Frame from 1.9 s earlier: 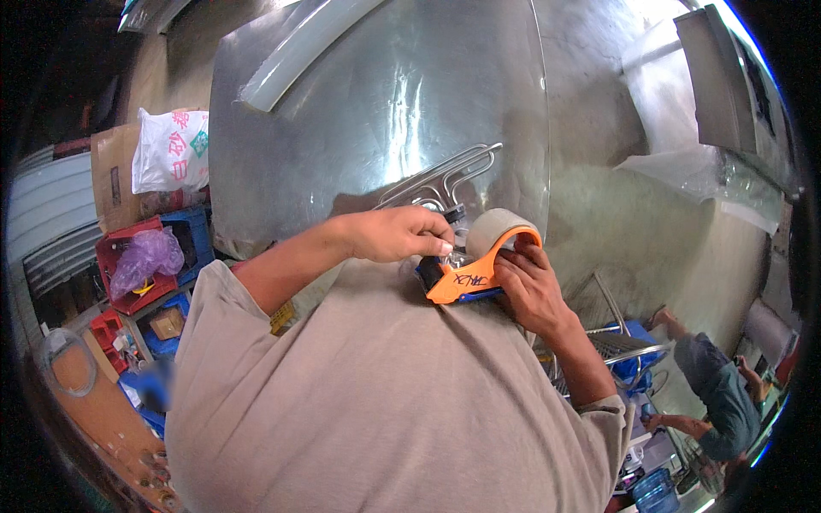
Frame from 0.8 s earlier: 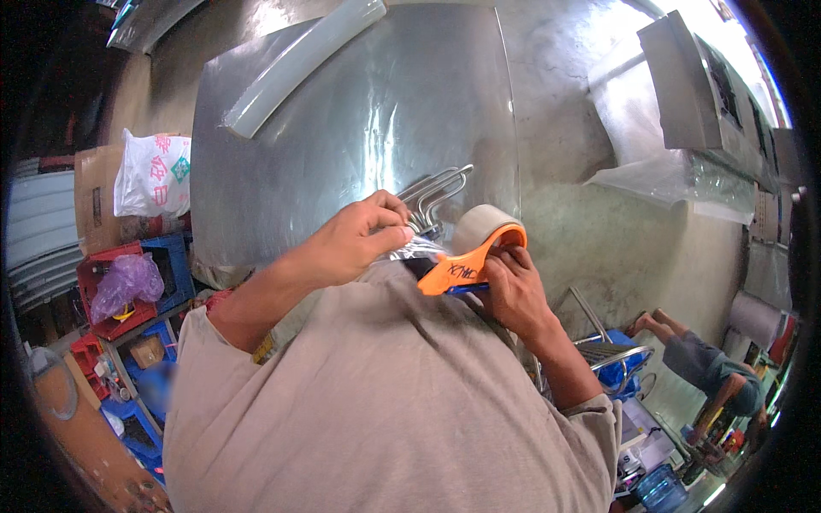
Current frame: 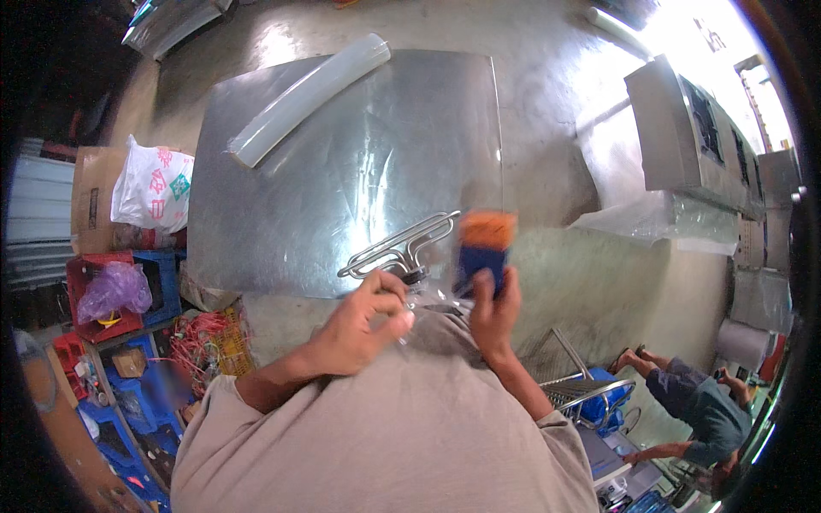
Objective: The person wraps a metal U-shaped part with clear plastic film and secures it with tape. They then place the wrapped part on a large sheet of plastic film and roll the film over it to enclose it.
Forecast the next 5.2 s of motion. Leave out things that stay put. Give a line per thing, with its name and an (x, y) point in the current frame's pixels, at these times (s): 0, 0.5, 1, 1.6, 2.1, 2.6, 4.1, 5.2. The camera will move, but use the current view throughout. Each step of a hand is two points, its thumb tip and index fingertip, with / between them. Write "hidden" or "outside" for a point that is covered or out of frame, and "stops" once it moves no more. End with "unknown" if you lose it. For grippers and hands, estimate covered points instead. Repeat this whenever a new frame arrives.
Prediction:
orange and blue tape dispenser: (484, 250) (484, 240) (467, 271) (460, 282) (442, 276) (451, 279) (471, 194) (473, 198)
scrap of clear tape: (407, 321) (299, 253) hidden hidden hidden hidden hidden (305, 242)
left hand: (405, 318)/(396, 322) (304, 261)/(298, 254) (392, 279)/(395, 235) (417, 275)/(417, 263) (406, 231)/(404, 233) (399, 216)/(400, 219) (439, 244)/(435, 246) (412, 286)/(423, 264)
right hand: (479, 268)/(490, 267) (479, 254)/(485, 256) (458, 293)/(466, 274) (450, 309)/(464, 288) (438, 313)/(459, 295) (453, 300)/(471, 285) (465, 213)/(474, 206) (499, 281)/(497, 281)

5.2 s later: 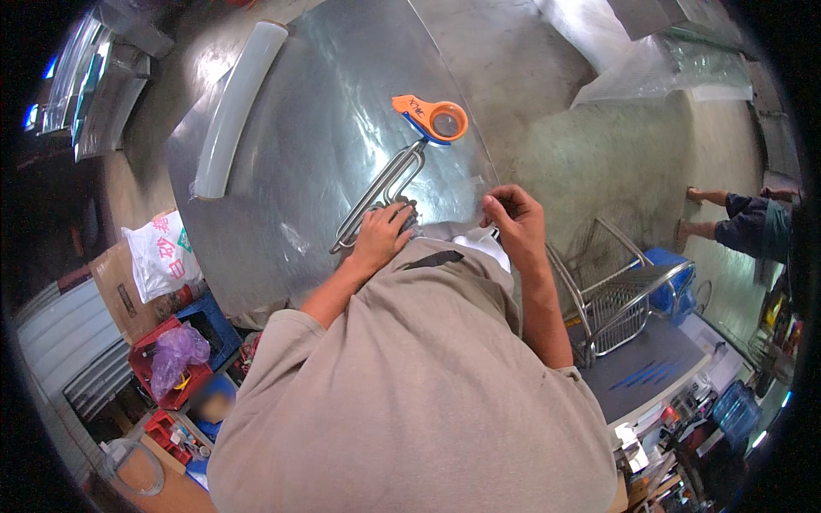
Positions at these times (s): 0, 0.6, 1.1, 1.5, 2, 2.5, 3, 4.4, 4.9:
metal U-shaped heating element: (385, 195) (386, 183) (378, 180) (378, 188) (378, 178) (377, 176) (379, 173) (385, 172) (383, 183)
left hand: (409, 235)/(411, 208) (389, 207)/(388, 190) (394, 206)/(396, 190) (394, 206)/(395, 191) (379, 196)/(384, 185) (368, 199)/(386, 186) (375, 190)/(388, 187) (381, 194)/(387, 194) (368, 189)/(378, 190)
right hand: (485, 200)/(485, 200) (407, 206)/(410, 206) (382, 197)/(385, 194) (397, 212)/(398, 200) (377, 209)/(381, 200) (378, 203)/(383, 197) (380, 201)/(390, 194) (379, 201)/(395, 189) (376, 209)/(392, 192)

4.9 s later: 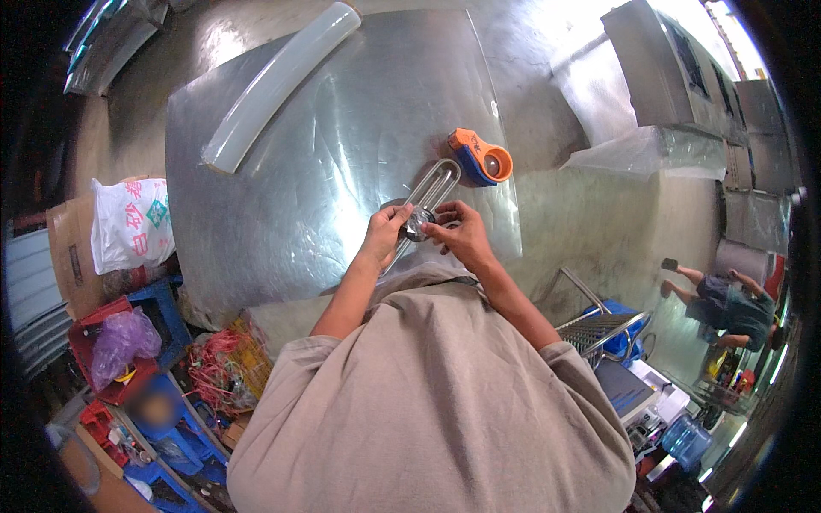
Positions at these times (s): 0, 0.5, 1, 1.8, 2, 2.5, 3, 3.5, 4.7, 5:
metal U-shaped heating element: (425, 204) (418, 204) (418, 203) (422, 202) (423, 203) (421, 202) (424, 208) (424, 238) (404, 212) (397, 210)
orange and blue tape dispenser: (481, 158) (481, 158) (481, 158) (481, 158) (481, 158) (481, 158) (478, 155) (483, 195) (474, 248) (458, 266)
left hand: (408, 206)/(413, 210) (398, 200)/(409, 202) (392, 202)/(398, 196) (427, 241)/(410, 201) (428, 242)/(412, 202) (425, 231)/(408, 190) (427, 239)/(413, 201) (439, 273)/(440, 228) (411, 245)/(407, 222) (414, 261)/(414, 234)
right hand: (424, 228)/(436, 215) (428, 243)/(433, 238) (431, 221)/(434, 221) (437, 222)/(428, 227) (436, 223)/(424, 231) (432, 225)/(421, 226) (473, 175)/(490, 162) (494, 222)/(506, 205) (479, 274)/(494, 260) (473, 295)/(481, 276)

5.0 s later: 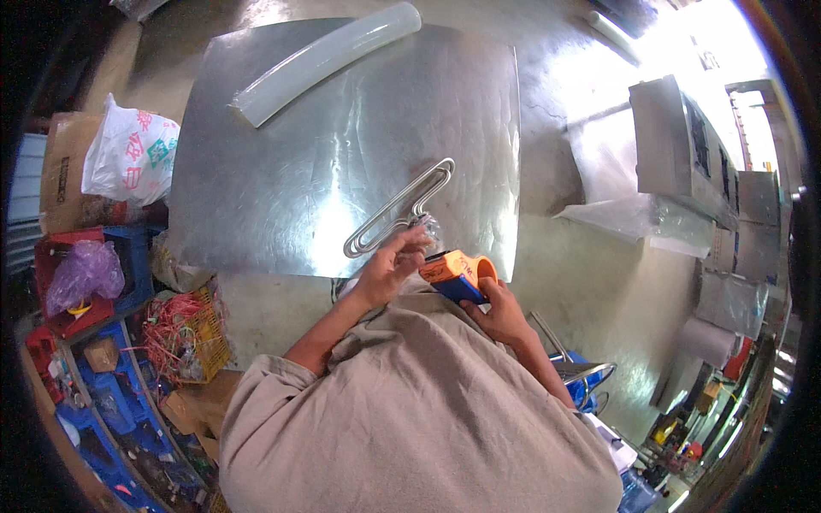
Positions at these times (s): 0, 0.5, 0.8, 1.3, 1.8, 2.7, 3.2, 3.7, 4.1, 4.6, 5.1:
orange and blue tape dispenser: (458, 276) (479, 294) (486, 296) (499, 272) (487, 217) stops
left hand: (421, 259)/(422, 236) (443, 279)/(447, 277) (447, 274)/(452, 275) (411, 255)/(411, 254) (465, 293)/(460, 291) (423, 270)/(415, 230) (410, 242)/(419, 220) (414, 243)/(413, 229) (415, 247)/(411, 229) (402, 218)/(408, 214) (405, 216)/(404, 218)
right hand: (465, 306)/(475, 290) (492, 319)/(493, 296) (499, 317)/(499, 293) (506, 288)/(514, 274) (476, 235)/(488, 223) (485, 275)/(483, 276) (463, 263)/(465, 261) (421, 242)/(425, 233) (412, 234)/(416, 225) stops

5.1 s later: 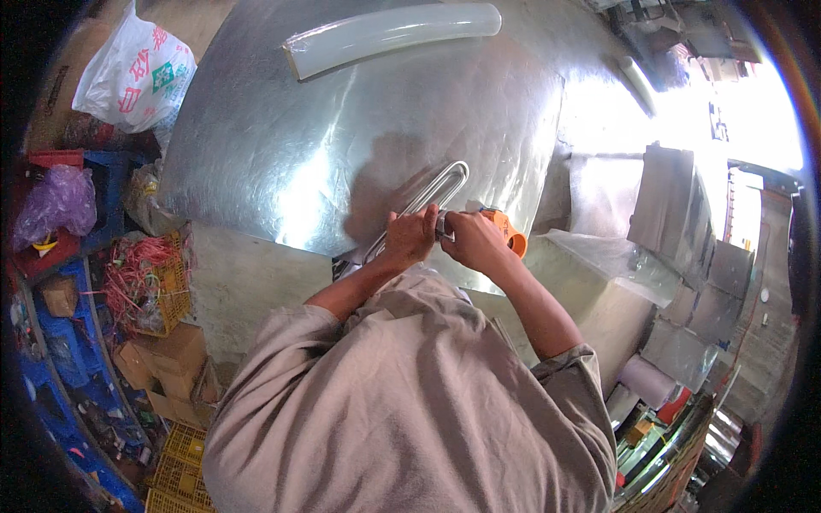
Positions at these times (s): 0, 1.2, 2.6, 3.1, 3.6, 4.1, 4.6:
metal U-shaped heating element: (430, 203) (429, 225) (462, 205) (473, 199) (480, 203) (482, 209) (489, 221)
left hand: (435, 216)/(429, 215) (395, 213)/(406, 236) (394, 207)/(416, 219) (418, 201)/(432, 220) (436, 205)/(447, 225) (441, 206)/(452, 228) (448, 204)/(462, 218)
right hand: (446, 241)/(451, 231) (455, 224)/(456, 222) (433, 277)/(468, 223) (445, 249)/(476, 219) (445, 236)/(475, 207) (449, 229)/(480, 201) (461, 233)/(475, 224)

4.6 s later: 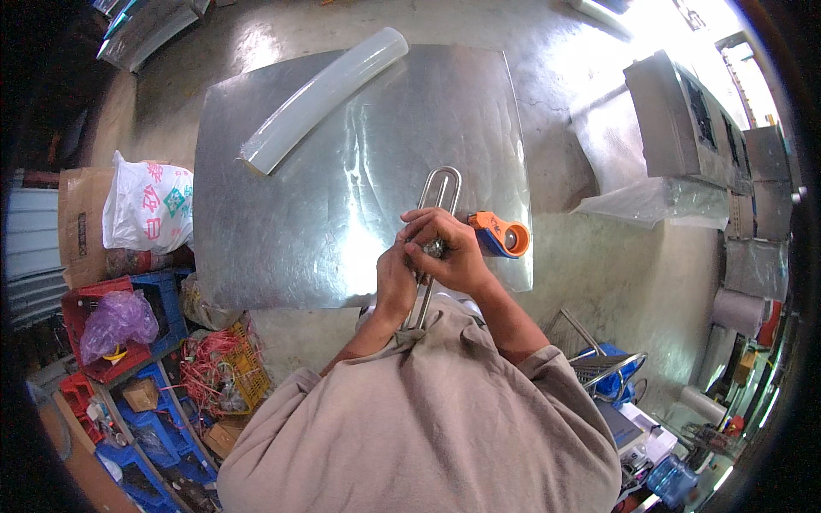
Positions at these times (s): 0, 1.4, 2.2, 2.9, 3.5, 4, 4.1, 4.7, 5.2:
metal U-shaped heating element: (431, 233) (434, 255) (431, 259) (436, 233) (421, 222) (427, 224) (424, 226) (414, 223) (437, 260)
orange and blue tape dispenser: (499, 235) (499, 235) (499, 235) (499, 235) (499, 235) (504, 233) (512, 248) (581, 481) hidden
left hand: (396, 233)/(424, 237) (392, 234)/(423, 232) (374, 229)/(418, 232) (374, 240)/(399, 244) (407, 261)/(405, 266) (393, 255)/(384, 256) (389, 251)/(382, 253) (381, 251)/(364, 239) (450, 359)/(443, 349)
right hand: (407, 254)/(415, 242) (425, 256)/(441, 207) (429, 239)/(472, 218) (429, 225)/(453, 206) (433, 215)/(442, 210) (482, 243)/(500, 234) (487, 256)/(504, 252) (571, 476)/(571, 485) (595, 477)/(593, 479)

